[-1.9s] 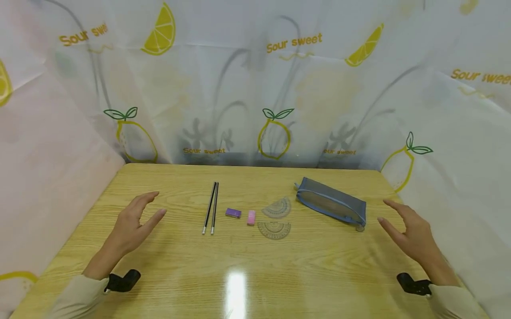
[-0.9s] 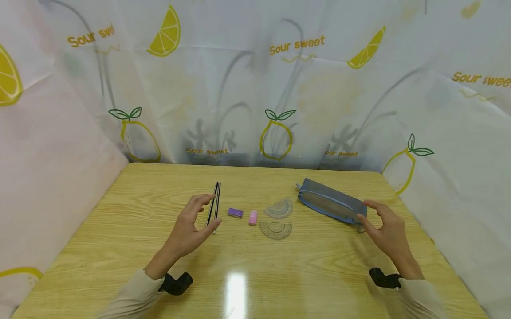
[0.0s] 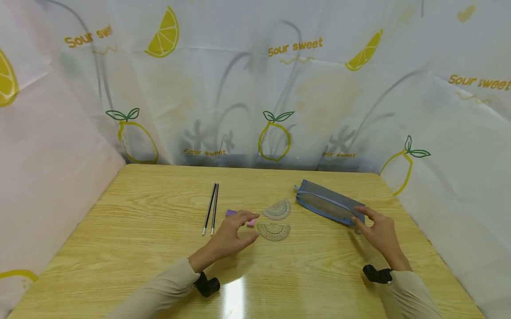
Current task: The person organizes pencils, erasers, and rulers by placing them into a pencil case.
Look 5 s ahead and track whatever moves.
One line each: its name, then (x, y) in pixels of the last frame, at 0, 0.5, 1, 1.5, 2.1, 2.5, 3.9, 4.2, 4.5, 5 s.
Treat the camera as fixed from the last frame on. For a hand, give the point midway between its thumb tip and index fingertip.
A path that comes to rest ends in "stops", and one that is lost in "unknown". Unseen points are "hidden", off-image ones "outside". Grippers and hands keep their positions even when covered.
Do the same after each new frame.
clear plastic protractor: (274, 232) (274, 232) (274, 232) (277, 232) (279, 234) (279, 235) (280, 239) (282, 239) (283, 236) (285, 230)
left hand: (255, 226) (266, 228) (270, 230) (269, 233) (267, 238) (269, 238) (270, 245) (272, 243) (275, 237) (278, 233)

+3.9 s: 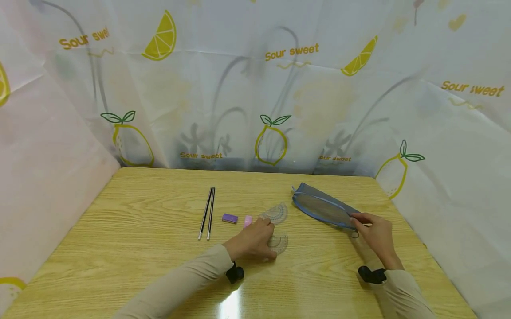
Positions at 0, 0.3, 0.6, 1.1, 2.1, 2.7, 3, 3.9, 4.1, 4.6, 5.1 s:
clear plastic protractor: (277, 243) (279, 243) (280, 240) (282, 234) (289, 226) (297, 221) (301, 216) (318, 210) (320, 210) (322, 210) (325, 211)
left hand: (267, 249) (269, 247) (272, 241) (275, 237) (285, 228) (293, 222) (297, 218) (315, 214) (316, 214) (319, 212) (321, 217)

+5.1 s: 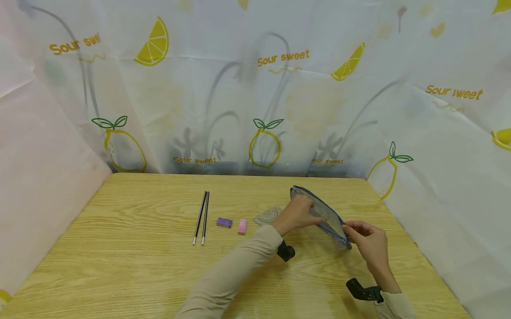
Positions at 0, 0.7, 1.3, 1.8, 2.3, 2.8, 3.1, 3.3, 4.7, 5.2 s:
left hand: (314, 218) (315, 219) (313, 219) (314, 220) (317, 220) (318, 218) (319, 218) (319, 218) (306, 219) (299, 215)

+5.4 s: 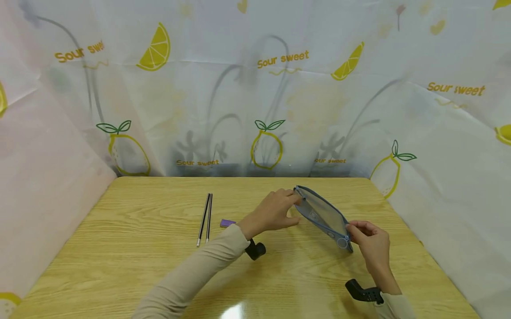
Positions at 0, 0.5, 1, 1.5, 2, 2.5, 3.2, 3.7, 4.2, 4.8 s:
left hand: (296, 214) (286, 210) (283, 207) (281, 210) (275, 212) (274, 216) (274, 220) stops

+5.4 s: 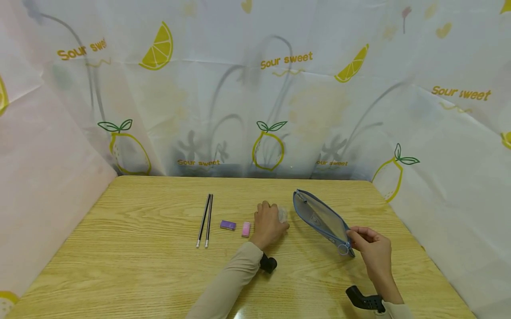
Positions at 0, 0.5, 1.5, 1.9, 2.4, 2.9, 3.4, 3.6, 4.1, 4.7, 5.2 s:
clear plastic protractor: (281, 214) (279, 213) (278, 211) (282, 210) (288, 209) (293, 209) (299, 209) (302, 209) (306, 209) (313, 211) (317, 213)
left hand: (277, 221) (277, 221) (277, 213) (279, 211) (286, 212) (291, 213) (296, 213) (300, 212) (306, 211) (310, 219) (311, 219)

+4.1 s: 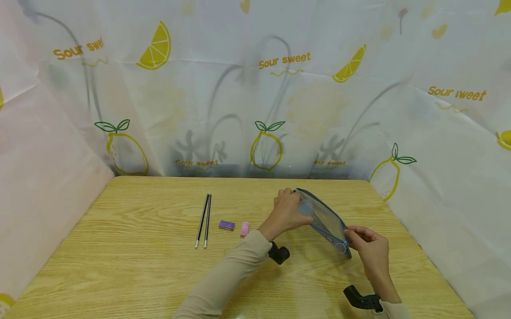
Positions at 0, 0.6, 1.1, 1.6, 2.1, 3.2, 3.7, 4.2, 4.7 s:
clear plastic protractor: (305, 208) (312, 210) (315, 213) (317, 214) (318, 217) hidden hidden hidden hidden
left hand: (305, 211) (309, 219) (309, 218) (311, 219) (313, 222) (313, 218) (311, 218) (315, 215) (310, 215)

